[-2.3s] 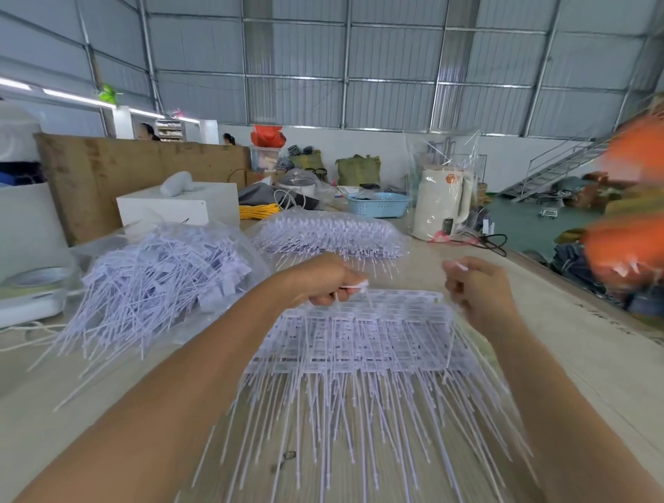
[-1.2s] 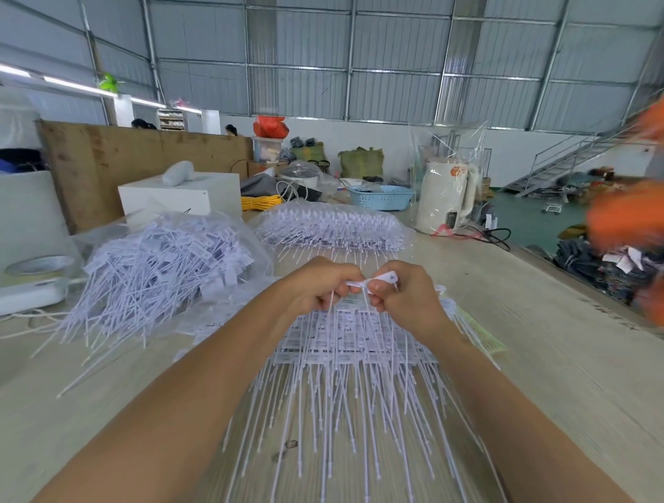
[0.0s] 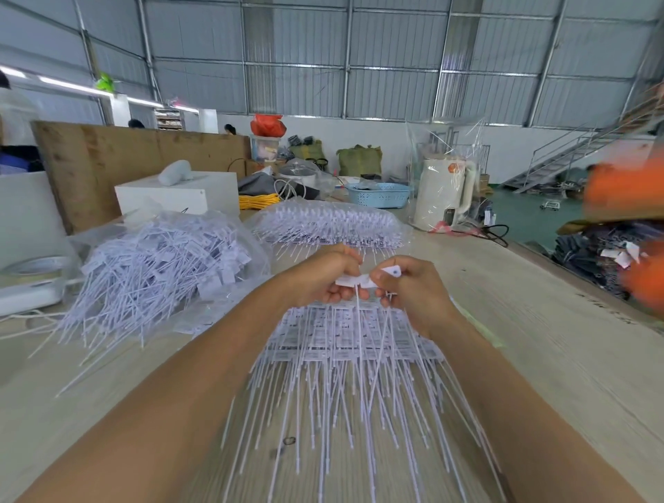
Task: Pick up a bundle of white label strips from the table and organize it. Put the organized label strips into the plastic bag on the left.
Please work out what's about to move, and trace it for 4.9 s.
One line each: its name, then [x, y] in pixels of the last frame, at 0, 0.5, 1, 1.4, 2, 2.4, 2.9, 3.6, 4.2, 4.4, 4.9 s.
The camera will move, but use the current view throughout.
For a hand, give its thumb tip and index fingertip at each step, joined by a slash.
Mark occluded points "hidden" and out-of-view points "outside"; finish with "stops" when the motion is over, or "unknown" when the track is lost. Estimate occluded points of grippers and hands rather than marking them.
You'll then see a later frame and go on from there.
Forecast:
bundle of white label strips: [365, 287] [370, 285] [444, 273] [392, 282] [386, 287] [409, 276] [357, 269] [168, 282] hidden hidden hidden
left hand: [352, 274]/[361, 266] [363, 264]/[357, 273] [355, 248]/[347, 249] [376, 246]/[374, 256] [384, 238]/[383, 269] [421, 282]/[412, 296] [348, 273]/[359, 291] [124, 277]/[126, 293] [185, 274]/[181, 257] [197, 258]/[190, 245] [337, 300]/[337, 299]
right hand: [371, 275]/[373, 279] [372, 272]/[370, 275] [437, 251]/[437, 251] [390, 262]/[382, 261] [379, 263]/[376, 264] [411, 249]/[409, 253] [366, 244]/[353, 247] [192, 287]/[203, 266] [208, 283]/[235, 243] [209, 291]/[209, 269] [433, 302]/[424, 300]

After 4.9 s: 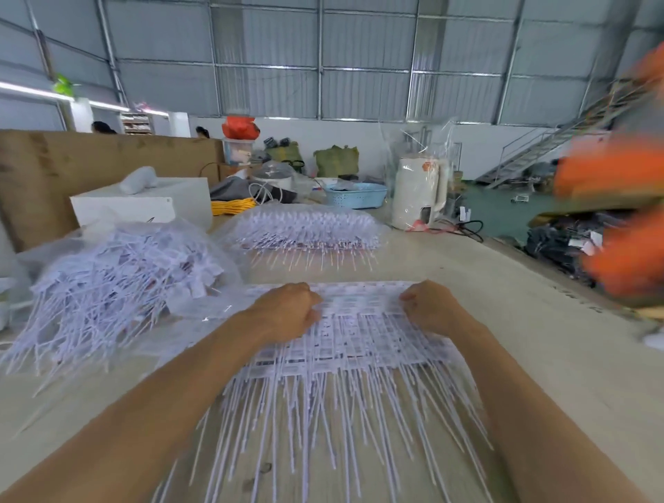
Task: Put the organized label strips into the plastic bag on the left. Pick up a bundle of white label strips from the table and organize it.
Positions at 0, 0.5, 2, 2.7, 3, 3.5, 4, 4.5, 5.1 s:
bundle of white label strips: [355, 308] [363, 299] [383, 307] [358, 307] [373, 306] [367, 307] [346, 306] [349, 312] [344, 315]
left hand: [316, 308]/[315, 306] [323, 294]/[310, 284] [388, 286]/[378, 308] [360, 291]/[371, 306] [365, 309]/[371, 282] [366, 295]/[356, 309] [351, 283]/[350, 296] [342, 312]/[350, 294] [343, 296]/[331, 317]
right hand: [413, 303]/[403, 302] [414, 297]/[411, 291] [391, 291]/[392, 295] [408, 265]/[406, 263] [361, 290]/[365, 291] [366, 295]/[364, 300] [409, 266]/[409, 265] [343, 289]/[346, 293] [344, 295]/[341, 301]

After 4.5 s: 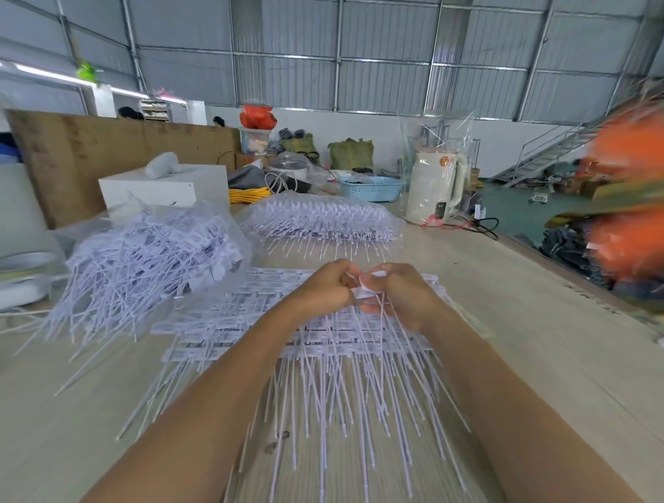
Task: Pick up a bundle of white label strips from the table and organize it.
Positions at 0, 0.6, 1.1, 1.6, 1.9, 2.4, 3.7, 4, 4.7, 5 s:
bundle of white label strips: [363, 299] [358, 302] [358, 284] [368, 310] [371, 305] [353, 297] [337, 293] [363, 288] [361, 288] [356, 289]
left hand: [356, 299]/[365, 282] [357, 284]/[346, 303] [356, 269]/[348, 283] [351, 302]/[346, 308] [363, 296]/[358, 309] [346, 301]/[359, 299] [342, 272]/[343, 289] [344, 279]/[352, 300] [355, 275]/[347, 298] [345, 280]/[339, 292]
right hand: [358, 276]/[361, 281] [359, 283]/[356, 288] [364, 267]/[361, 268] [385, 285]/[391, 295] [385, 283]/[393, 293] [417, 188]/[416, 195] [411, 245]/[407, 239] [365, 275]/[363, 275] [362, 272]/[359, 271] [357, 284]/[360, 284]

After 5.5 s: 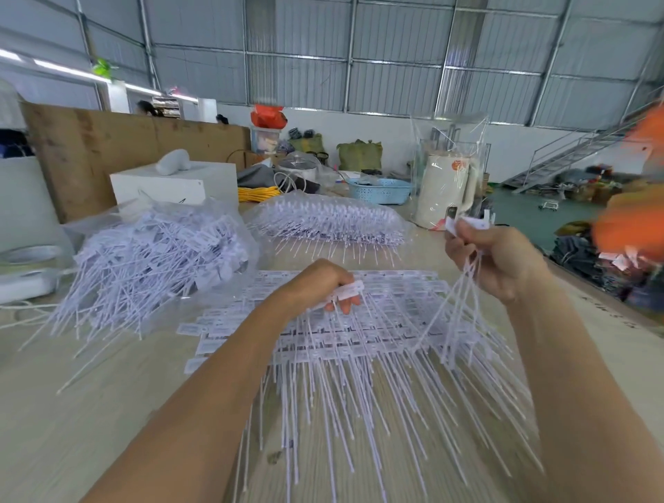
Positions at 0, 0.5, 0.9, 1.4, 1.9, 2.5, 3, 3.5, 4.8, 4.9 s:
bundle of white label strips: [467, 259] [369, 298] [375, 293] [368, 292] [464, 272] [373, 299] [382, 289] [385, 300] [422, 281] [421, 281]
left hand: [352, 280]/[357, 301] [351, 268]/[351, 293] [355, 281]/[352, 299] [354, 281]/[346, 286] [344, 275]/[342, 291] [351, 283]/[358, 306] [355, 276]/[353, 290] [361, 272]/[349, 295] [406, 332]/[408, 318] [406, 338]/[407, 321]
right hand: [451, 230]/[450, 226] [359, 291]/[359, 290] [373, 283]/[371, 276] [367, 287]/[377, 285] [455, 242]/[455, 237] [360, 290]/[359, 285] [371, 270]/[374, 263] [369, 281]/[368, 277] [411, 245]/[413, 242] [410, 246]/[409, 243]

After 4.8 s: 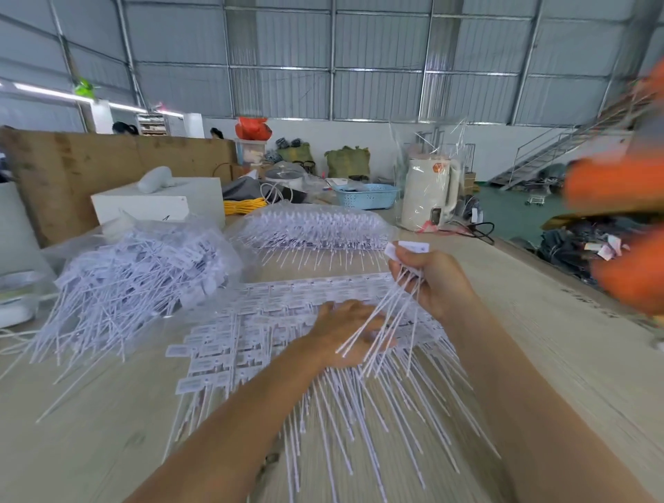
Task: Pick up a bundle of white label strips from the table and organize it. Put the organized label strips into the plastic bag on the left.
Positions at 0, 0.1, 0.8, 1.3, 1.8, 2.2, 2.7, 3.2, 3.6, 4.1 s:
bundle of white label strips: [403, 284] [401, 285] [358, 262] [146, 277] hidden hidden hidden hidden hidden hidden
bundle of white label strips: hidden hidden hidden hidden hidden hidden [270, 332] [319, 318] [347, 300] [349, 302]
left hand: [391, 335]/[393, 322] [391, 341]/[392, 324] [365, 287]/[363, 298] [104, 305]/[97, 326] [155, 272]/[161, 264] [208, 278]/[193, 242] [216, 259]/[208, 255] [306, 315]/[295, 316] [356, 297]/[348, 290] [348, 291]/[338, 309]
right hand: [389, 250]/[391, 246] [388, 251]/[387, 248] [354, 227]/[350, 226] [154, 270]/[165, 254] [210, 251]/[235, 197] [212, 280]/[214, 223] [262, 262]/[258, 254] [350, 310]/[344, 311] [353, 291]/[355, 296] [355, 292]/[353, 297]

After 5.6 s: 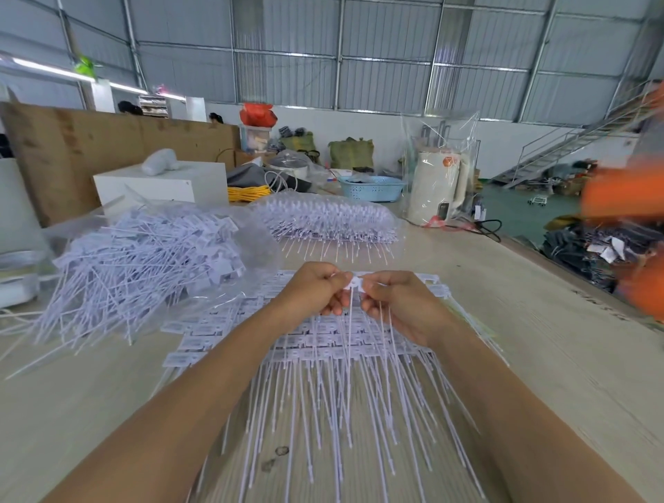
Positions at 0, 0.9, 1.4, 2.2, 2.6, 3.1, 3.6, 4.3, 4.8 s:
bundle of white label strips: [356, 295] [359, 294] [478, 266] [363, 296] [367, 293] [382, 287] [398, 271] [269, 303] [174, 259]
left hand: [349, 275]/[349, 292] [357, 271]/[348, 294] [341, 264]/[327, 277] [352, 235]/[357, 293] [358, 239]/[359, 286] [390, 298]/[380, 309] [384, 279]/[388, 275] [250, 316]/[262, 325] [129, 265]/[136, 277]
right hand: [360, 286]/[353, 287] [359, 285]/[354, 288] [474, 246]/[469, 232] [351, 277]/[349, 276] [357, 272]/[356, 270] [380, 259]/[381, 260] [405, 246]/[408, 253] [283, 288]/[273, 291] [183, 258]/[197, 236]

